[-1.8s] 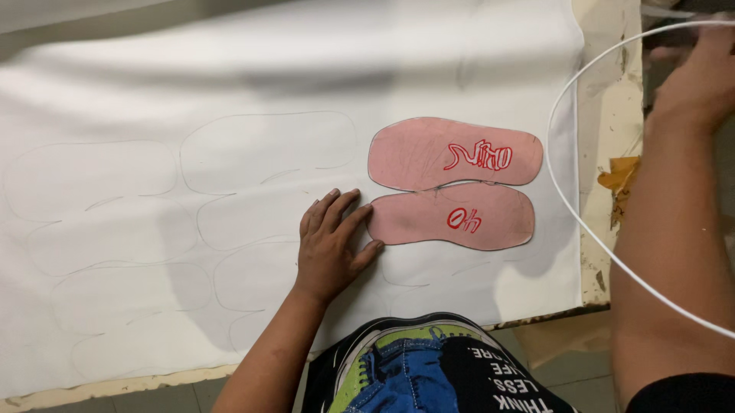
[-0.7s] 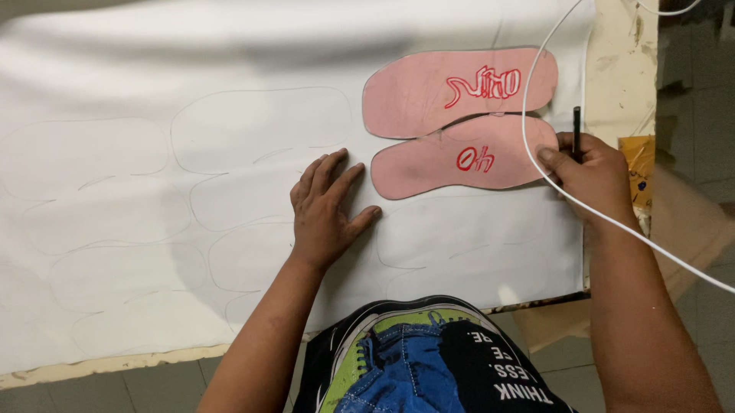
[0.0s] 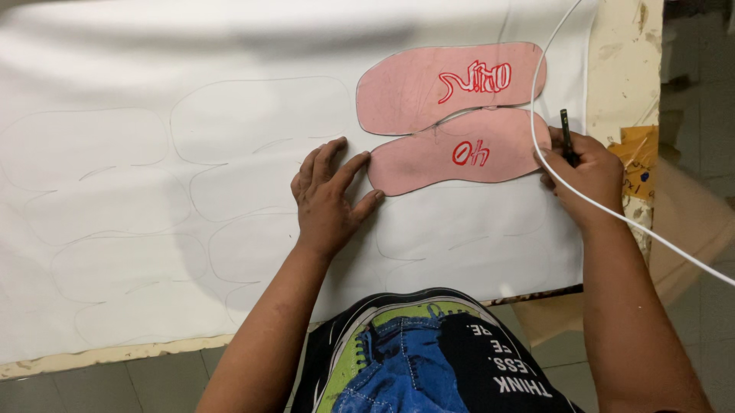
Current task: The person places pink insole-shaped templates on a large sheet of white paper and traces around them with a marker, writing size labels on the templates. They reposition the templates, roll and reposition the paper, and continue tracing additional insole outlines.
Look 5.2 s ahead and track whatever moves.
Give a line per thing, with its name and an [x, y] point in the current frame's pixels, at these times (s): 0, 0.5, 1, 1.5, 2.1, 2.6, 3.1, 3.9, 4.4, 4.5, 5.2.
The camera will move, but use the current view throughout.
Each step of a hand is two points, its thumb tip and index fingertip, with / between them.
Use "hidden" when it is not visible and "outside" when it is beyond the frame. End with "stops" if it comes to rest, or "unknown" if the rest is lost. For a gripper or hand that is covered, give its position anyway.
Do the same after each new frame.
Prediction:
dark green pencil: [566, 137] [567, 136] [563, 138] [561, 137] [416, 152] [327, 243] [277, 243] [371, 133] [376, 132] [374, 128] [398, 120]
left hand: [381, 198]/[366, 158] [380, 195]/[364, 157] [380, 195]/[363, 156] [379, 194]/[364, 155] [462, 234]/[454, 184] [457, 214]/[457, 170] [469, 222]/[455, 164] [468, 235]/[462, 189] [470, 233]/[465, 189] [470, 235]/[465, 187] [471, 237]/[469, 177]
right hand: [539, 150]/[546, 137] [536, 149]/[544, 139] [535, 151]/[542, 142] [535, 150]/[541, 145] [414, 163]/[415, 149] [344, 218]/[356, 189] [302, 246]/[306, 247] [363, 151]/[368, 147] [365, 150]/[375, 146] [363, 147]/[373, 143] [393, 129]/[402, 123]

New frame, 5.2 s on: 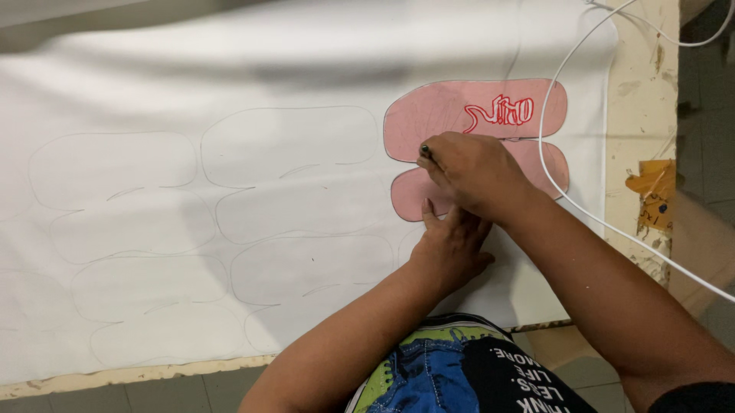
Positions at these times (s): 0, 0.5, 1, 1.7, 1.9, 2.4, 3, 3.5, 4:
dark green pencil: [426, 153] [401, 87] [578, 63] [558, 141] [602, 162] [533, 227] [411, 231] [538, 195] [513, 143]
left hand: [491, 264]/[489, 205] [488, 262]/[482, 202] [483, 262]/[475, 205] [481, 262]/[473, 207] [481, 256]/[476, 204] [487, 165]/[478, 179] [482, 136]/[481, 168] [467, 191]/[477, 175] [454, 214]/[475, 181]
right hand: [420, 160]/[428, 154] [386, 98]/[392, 95] [560, 68]/[559, 74] [539, 142]/[538, 142] [585, 159]/[582, 158] [512, 224]/[518, 215] [402, 235]/[406, 223] [502, 182]/[503, 185] [496, 142]/[490, 146]

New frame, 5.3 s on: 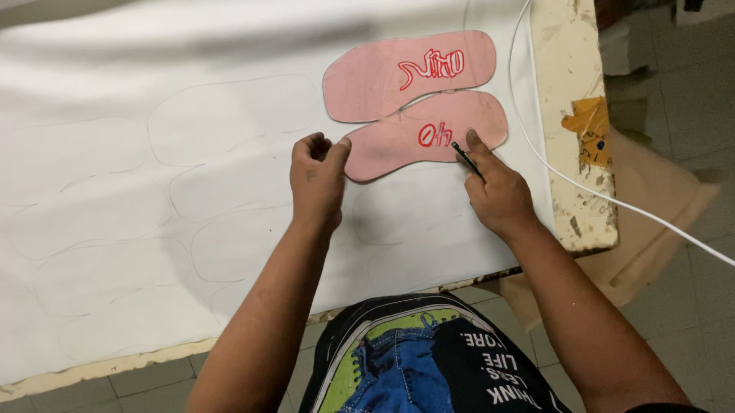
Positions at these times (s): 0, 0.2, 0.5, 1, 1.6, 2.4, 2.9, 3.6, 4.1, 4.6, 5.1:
pink double insole template marked 40: [413, 104] [416, 107] [282, 154] [173, 198] [189, 194] [190, 195] [183, 194] [144, 218] outside outside outside
dark green pencil: [466, 161] [471, 161] [521, 227] [498, 273] [479, 214] [457, 97] [327, 119] [303, 190] [314, 240] [320, 300] [271, 329]
left hand: [342, 137]/[322, 134] [370, 156]/[367, 151] [267, 216]/[266, 215] [183, 267]/[151, 285] [202, 262]/[169, 278] [205, 259]/[174, 276] [207, 260]/[174, 277] [152, 288]/[152, 283] outside outside outside
right hand: [473, 175]/[467, 140] [471, 180]/[468, 150] [509, 221]/[492, 223] [480, 266]/[477, 254] [468, 213]/[464, 199] [449, 99]/[445, 78] [314, 122]/[309, 110] [289, 189]/[285, 176] [297, 235]/[298, 223] [309, 292]/[309, 279] [258, 322]/[255, 309]

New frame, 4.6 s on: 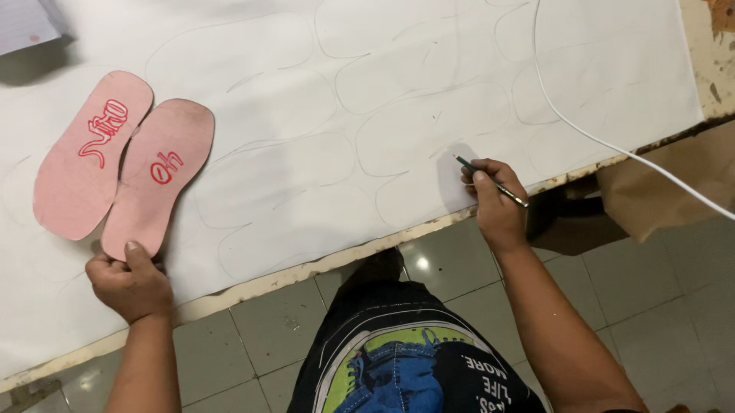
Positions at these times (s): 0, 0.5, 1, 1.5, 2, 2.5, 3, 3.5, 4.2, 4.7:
pink double insole template marked 40: [125, 163] [121, 163] [117, 165] outside outside outside outside outside outside outside
dark green pencil: [491, 181] [446, 216] [325, 251] [297, 194] [271, 128] [220, 78] [91, 116] [104, 202] [141, 302] outside
left hand: [132, 242]/[118, 252] [128, 239]/[120, 248] [130, 244]/[119, 248] [23, 287]/[24, 287] outside outside outside outside outside outside
right hand: [480, 174]/[474, 165] [431, 211]/[421, 202] [308, 246]/[302, 241] [280, 187]/[277, 183] [255, 119]/[255, 116] [202, 69]/[202, 71] [70, 116]/[74, 113] [85, 198]/[90, 194] [127, 300]/[136, 287] outside

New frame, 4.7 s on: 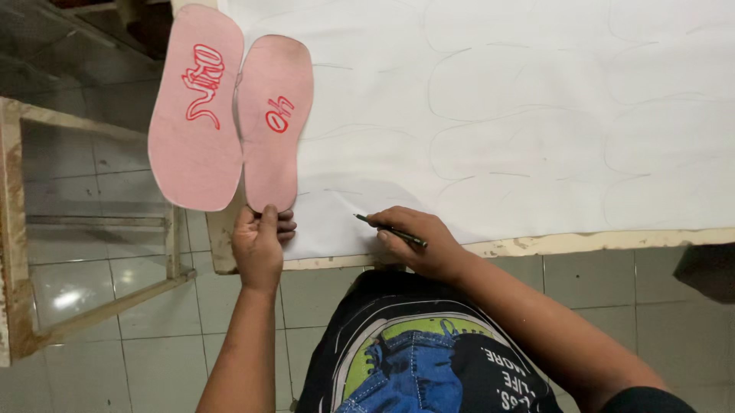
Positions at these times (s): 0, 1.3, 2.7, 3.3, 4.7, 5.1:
pink double insole template marked 40: [235, 115] [211, 120] [194, 139] [203, 138] [162, 201] [172, 252]
dark green pencil: [392, 231] [364, 48] outside outside hidden hidden
large partly rolled white sheet: [517, 120] [517, 120] [661, 68] [693, 86] [661, 115] [625, 138]
left hand: [269, 204]/[279, 207] [256, 209]/[266, 212] [258, 216]/[253, 225] [238, 216]/[233, 217] [218, 279]/[210, 278] [227, 314]/[221, 319]
right hand: [383, 236]/[372, 220] [347, 42]/[349, 30] outside outside outside outside

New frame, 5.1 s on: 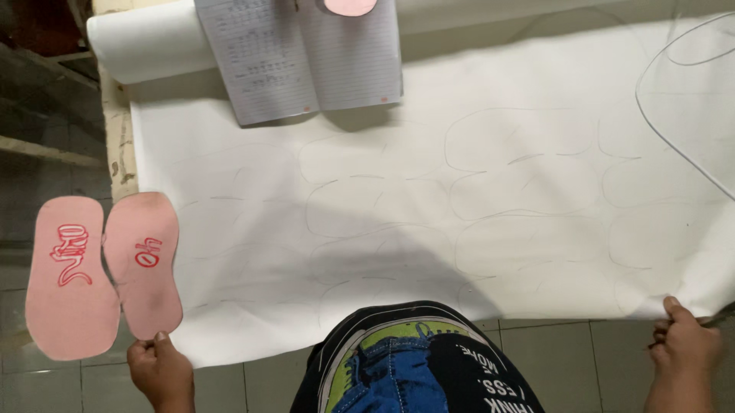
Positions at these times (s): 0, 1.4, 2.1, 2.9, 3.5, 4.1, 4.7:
pink double insole template marked 40: [105, 273] [114, 272] [106, 295] [118, 236] [311, 206] stops
dark green pencil: hidden [677, 347] [670, 364] [509, 225] [550, 87] outside [527, 122]
large partly rolled white sheet: [436, 178] [480, 194] [482, 192] [493, 117] stops
open lined notebook: [304, 55] [304, 55] [304, 55] [304, 55] [304, 55] [383, 125] [350, 96]
stack of pink insole templates marked 38 39: [349, 6] [349, 6] [349, 6] [349, 6] [349, 6] outside [432, 26]
left hand: [159, 330]/[155, 335] [133, 329]/[135, 341] [156, 348]/[161, 354] [202, 317]/[193, 308] [243, 228]/[226, 215] [283, 119]/[304, 131] [262, 94]/[289, 102]
right hand: [672, 294]/[676, 306] [705, 302]/[697, 311] [692, 310]/[690, 318] [496, 231]/[500, 226] [513, 82]/[526, 79] outside [487, 133]/[490, 138]

